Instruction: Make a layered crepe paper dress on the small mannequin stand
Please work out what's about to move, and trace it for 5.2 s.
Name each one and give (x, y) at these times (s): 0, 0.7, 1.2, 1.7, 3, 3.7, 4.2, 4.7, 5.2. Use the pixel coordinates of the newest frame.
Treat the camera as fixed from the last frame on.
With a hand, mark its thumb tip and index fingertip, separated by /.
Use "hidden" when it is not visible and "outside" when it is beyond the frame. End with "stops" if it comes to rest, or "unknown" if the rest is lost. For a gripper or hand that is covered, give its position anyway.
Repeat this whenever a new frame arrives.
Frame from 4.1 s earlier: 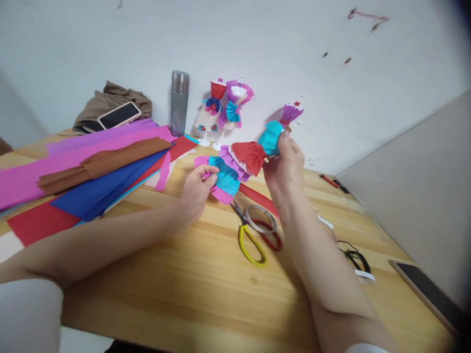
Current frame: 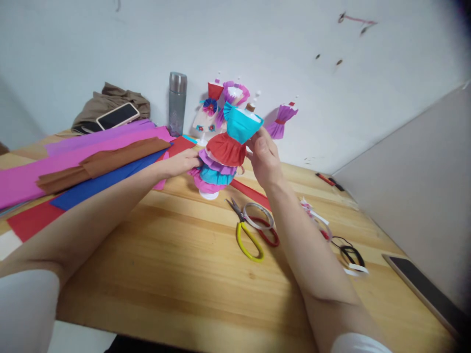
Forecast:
left hand: (205, 166)/(203, 168) (198, 165)/(201, 165) (214, 171)/(209, 162) unknown
right hand: (256, 137)/(239, 127) (221, 167)/(219, 155) (223, 170)/(221, 160) (222, 170)/(222, 168) (225, 174)/(227, 171) (223, 174)/(227, 173) stops

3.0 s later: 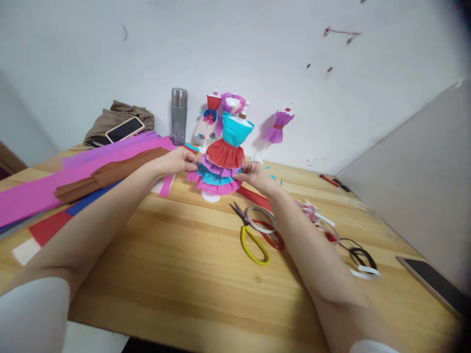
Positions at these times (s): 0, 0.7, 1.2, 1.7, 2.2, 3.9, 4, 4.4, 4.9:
left hand: (199, 171)/(196, 170) (198, 176)/(195, 176) (205, 176)/(209, 168) (193, 174)/(194, 169) (206, 171)/(203, 172) (205, 178)/(207, 172) (207, 178)/(208, 171) (210, 177)/(211, 171) (206, 162)/(210, 133)
right hand: (227, 179)/(229, 176) (225, 179)/(229, 178) (224, 178)/(227, 177) (223, 179)/(227, 178) (222, 179)/(226, 178) (224, 179)/(226, 178) (226, 182)/(225, 178) (226, 183)/(226, 178) (230, 189)/(225, 181)

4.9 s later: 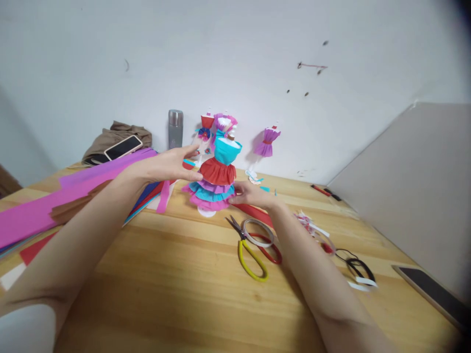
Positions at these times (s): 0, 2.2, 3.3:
small mannequin in a layered turquoise, red and pink crepe paper dress: (217, 174) (217, 173) (211, 164)
left hand: (202, 179)/(206, 151) (190, 187)/(193, 184) (192, 174)/(192, 179)
right hand: (226, 204)/(222, 196) (232, 184)/(238, 186) (224, 195)/(230, 185)

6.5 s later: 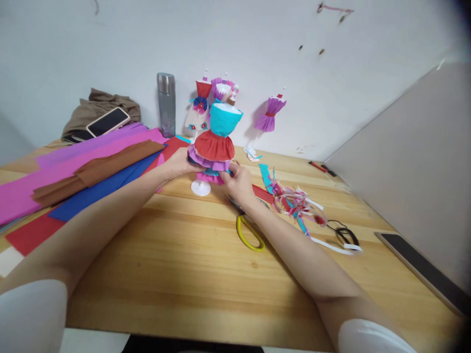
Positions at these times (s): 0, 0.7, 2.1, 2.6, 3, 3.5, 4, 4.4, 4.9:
small mannequin in a layered turquoise, red and pink crepe paper dress: (214, 148) (213, 150) (203, 137) (199, 137) (203, 148) (201, 141) stops
left hand: (209, 172)/(207, 154) (191, 171)/(204, 149) (205, 149)/(205, 130) (199, 147)/(198, 126) (200, 158)/(202, 136) (205, 149)/(201, 131) (207, 150)/(204, 135) (211, 148)/(203, 136) unknown
right hand: (217, 171)/(221, 177) (226, 174)/(219, 171) (228, 159)/(222, 166) (225, 161)/(221, 159) (227, 156)/(219, 151) (222, 164)/(223, 151) (224, 166)/(230, 155) (226, 165)/(228, 158) (196, 198)/(181, 194)

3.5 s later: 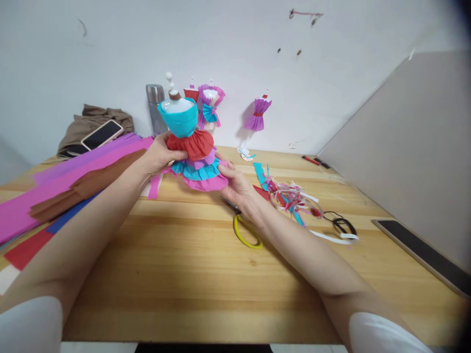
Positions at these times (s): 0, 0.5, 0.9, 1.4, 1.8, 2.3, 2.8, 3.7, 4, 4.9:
small mannequin in a layered turquoise, red and pink crepe paper dress: (191, 146) (193, 146) (195, 145) (195, 145) (194, 145) (208, 151) (207, 151) (230, 142) (230, 141) (224, 146)
right hand: (214, 166)/(214, 154) (216, 168)/(222, 157) (218, 167)/(220, 160) (192, 202)/(176, 199) (201, 188)/(201, 194) (210, 160)/(211, 135) (196, 147)/(201, 141) (231, 129)/(235, 129) (231, 129)/(235, 131) (219, 137)/(228, 137)

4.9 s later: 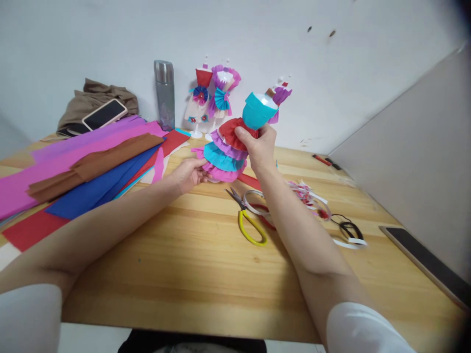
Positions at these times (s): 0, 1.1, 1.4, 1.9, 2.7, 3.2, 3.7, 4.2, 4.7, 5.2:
small mannequin in a layered turquoise, red and pink crepe paper dress: (236, 135) (233, 137) (227, 137) stops
left hand: (213, 160)/(210, 163) (214, 171)/(205, 169) (213, 170)/(202, 169) (210, 169)/(206, 164) (206, 160)/(207, 157) (209, 161)/(209, 159) (211, 164)/(208, 161) (212, 164)/(207, 163) (212, 167)/(204, 165) (212, 169)/(204, 166)
right hand: (233, 125)/(241, 126) (229, 127)/(233, 124) (230, 127)/(231, 123) (234, 126)/(239, 108) (213, 162)/(214, 163) (217, 155)/(216, 160) (216, 155)/(215, 161) (216, 155)/(214, 161) (213, 166)/(211, 171) (218, 175)/(217, 179)

